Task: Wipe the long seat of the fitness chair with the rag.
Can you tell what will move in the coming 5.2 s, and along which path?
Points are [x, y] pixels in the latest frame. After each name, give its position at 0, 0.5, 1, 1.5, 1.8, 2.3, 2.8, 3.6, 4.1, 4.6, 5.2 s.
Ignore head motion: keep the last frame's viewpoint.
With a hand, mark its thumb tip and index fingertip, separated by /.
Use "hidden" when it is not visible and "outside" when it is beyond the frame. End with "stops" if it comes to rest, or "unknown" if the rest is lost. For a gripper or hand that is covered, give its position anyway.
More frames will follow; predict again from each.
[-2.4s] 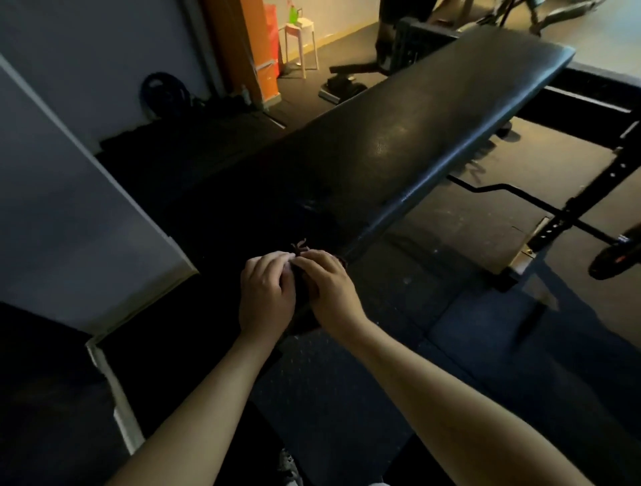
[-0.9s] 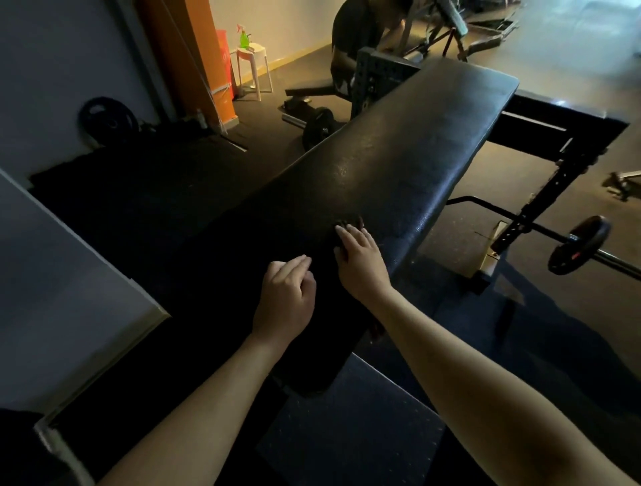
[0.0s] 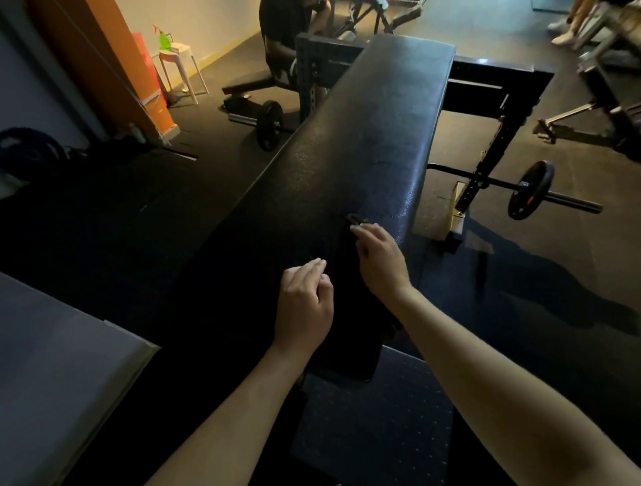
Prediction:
reddish-brown rag: [359, 226] [322, 228] [359, 234] [384, 228] [383, 223] [342, 216] [318, 221] [295, 292] [361, 267] [395, 249] [401, 232]
left hand: [321, 275]/[322, 264] [296, 281]/[296, 270] [328, 276]/[327, 266] [363, 269]/[358, 256] [373, 260]/[370, 250] [332, 267]/[333, 258] [283, 281]/[289, 270] [286, 321]/[284, 300] [352, 295]/[347, 279] [385, 261]/[381, 252] [387, 247]/[385, 237]
right hand: [362, 246]/[352, 230] [324, 250]/[314, 231] [361, 259]/[351, 242] [383, 259]/[377, 243] [392, 237]/[384, 223] [346, 234]/[337, 217] [318, 238]/[316, 216] [306, 328]/[290, 303] [368, 301]/[361, 279] [398, 270]/[397, 250] [400, 244]/[399, 231]

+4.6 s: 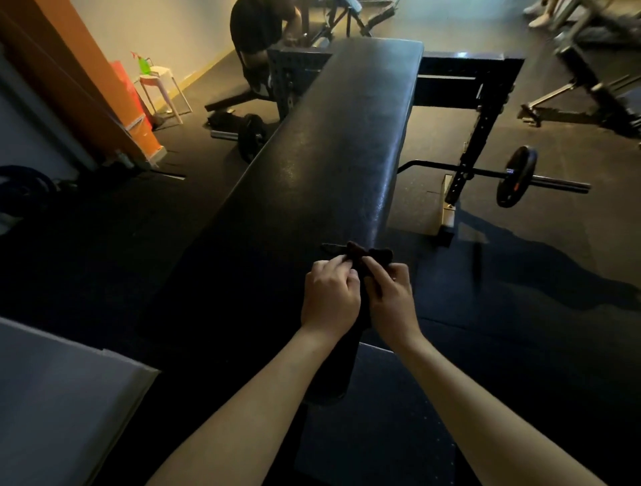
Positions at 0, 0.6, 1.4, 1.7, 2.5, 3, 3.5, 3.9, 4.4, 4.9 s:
reddish-brown rag: [363, 257] [368, 238] [366, 200] [376, 176] [383, 180] [388, 178] [387, 165] [386, 155] [391, 150] [394, 136]
left hand: [351, 270]/[350, 261] [354, 255]/[353, 245] [363, 225]/[360, 214] [376, 211]/[369, 194] [379, 205]/[372, 192] [382, 202]/[373, 188] [385, 186]/[375, 174] [384, 175]/[375, 164] [388, 171]/[380, 161] [391, 158]/[383, 147]
right hand: [367, 278]/[365, 257] [369, 250]/[367, 237] [375, 205]/[372, 193] [382, 179]/[378, 169] [391, 194]/[386, 182] [396, 187]/[389, 175] [393, 172]/[387, 162] [394, 166]/[386, 156] [398, 157]/[392, 147] [403, 135]/[398, 126]

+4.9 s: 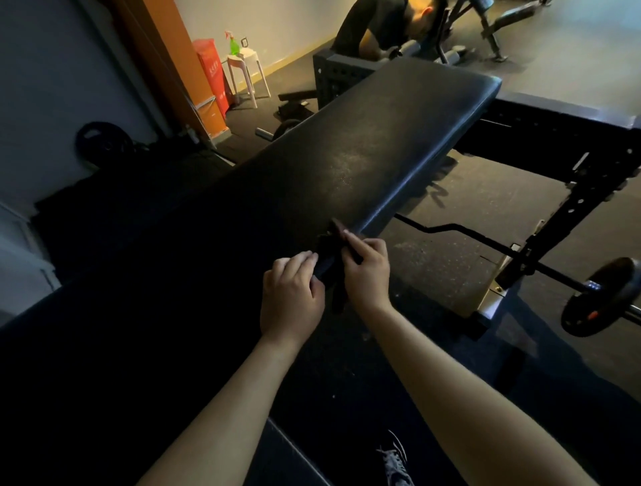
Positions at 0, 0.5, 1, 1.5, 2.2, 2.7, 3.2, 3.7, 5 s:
reddish-brown rag: [335, 243] [355, 218] [373, 201] [400, 180] [424, 154] [434, 147] [444, 134] [467, 111] [494, 83]
left hand: [312, 279]/[310, 257] [342, 248]/[338, 228] [361, 232]/[358, 214] [378, 213]/[373, 197] [389, 188]/[389, 172] [401, 174]/[404, 162] [419, 157]/[423, 146] [445, 131]/[448, 122] [478, 97]/[479, 87]
right hand: [347, 247]/[348, 228] [366, 227]/[364, 209] [384, 207]/[382, 190] [399, 196]/[399, 182] [417, 157]/[422, 149] [432, 150]/[438, 142] [445, 135]/[450, 125] [468, 112]/[470, 103] [495, 81]/[496, 76]

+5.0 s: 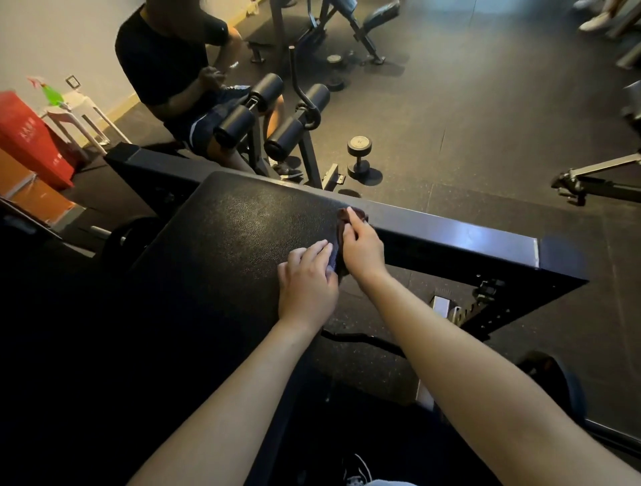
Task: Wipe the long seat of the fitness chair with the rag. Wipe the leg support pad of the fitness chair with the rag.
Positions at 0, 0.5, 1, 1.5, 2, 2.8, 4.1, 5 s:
reddish-brown rag: [349, 222] [368, 240] [616, 395] outside outside outside outside outside
left hand: [327, 269]/[327, 245] [355, 261]/[358, 244] [621, 384]/[621, 355] outside outside outside outside outside
right hand: [349, 224]/[350, 208] [373, 235]/[371, 219] outside outside outside outside outside outside

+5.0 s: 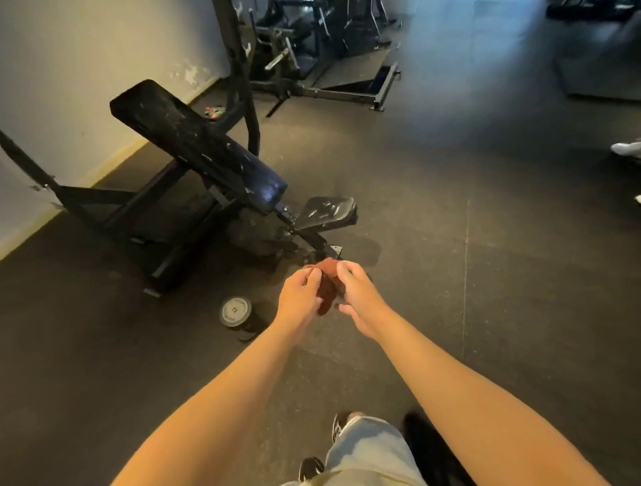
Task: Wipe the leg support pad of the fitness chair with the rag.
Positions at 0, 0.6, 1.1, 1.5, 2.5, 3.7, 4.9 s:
reddish-brown rag: [327, 281] [352, 181] [357, 203] [354, 203] [354, 201] [353, 197] [356, 207]
left hand: [315, 271]/[326, 273] [349, 183]/[352, 181] [347, 199]/[350, 201] [345, 202]/[349, 201] [345, 199]/[346, 200] [343, 200]/[345, 202] [343, 207]/[347, 206]
right hand: [336, 265]/[330, 265] [352, 181]/[349, 179] [356, 205]/[363, 199] [355, 204]/[355, 202] [354, 202]/[358, 199] [350, 201]/[351, 196] [348, 213]/[349, 209]

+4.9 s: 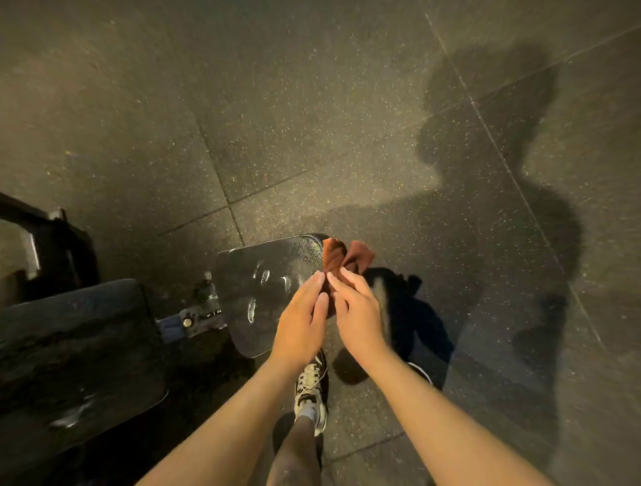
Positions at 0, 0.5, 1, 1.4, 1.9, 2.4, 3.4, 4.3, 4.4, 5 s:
reddish-brown rag: [344, 261] [346, 281] [343, 288] [343, 295] [345, 300] [321, 349] [333, 332] [295, 351] [320, 339] [310, 346]
left hand: [323, 294]/[322, 273] [320, 313]/[321, 290] [318, 328]/[321, 301] [315, 327]/[322, 302] [307, 334]/[315, 316] [300, 352]/[310, 330] [280, 358]/[291, 338] [266, 371]/[277, 364] [265, 371]/[277, 357] [261, 369]/[271, 350]
right hand: [342, 293]/[330, 275] [343, 301]/[338, 280] [339, 307]/[341, 284] [342, 300]/[341, 288] [341, 312]/[342, 301] [320, 344]/[318, 339] [322, 340]/[317, 332] [292, 352]/[287, 349] [312, 342]/[311, 339] [305, 343]/[310, 338]

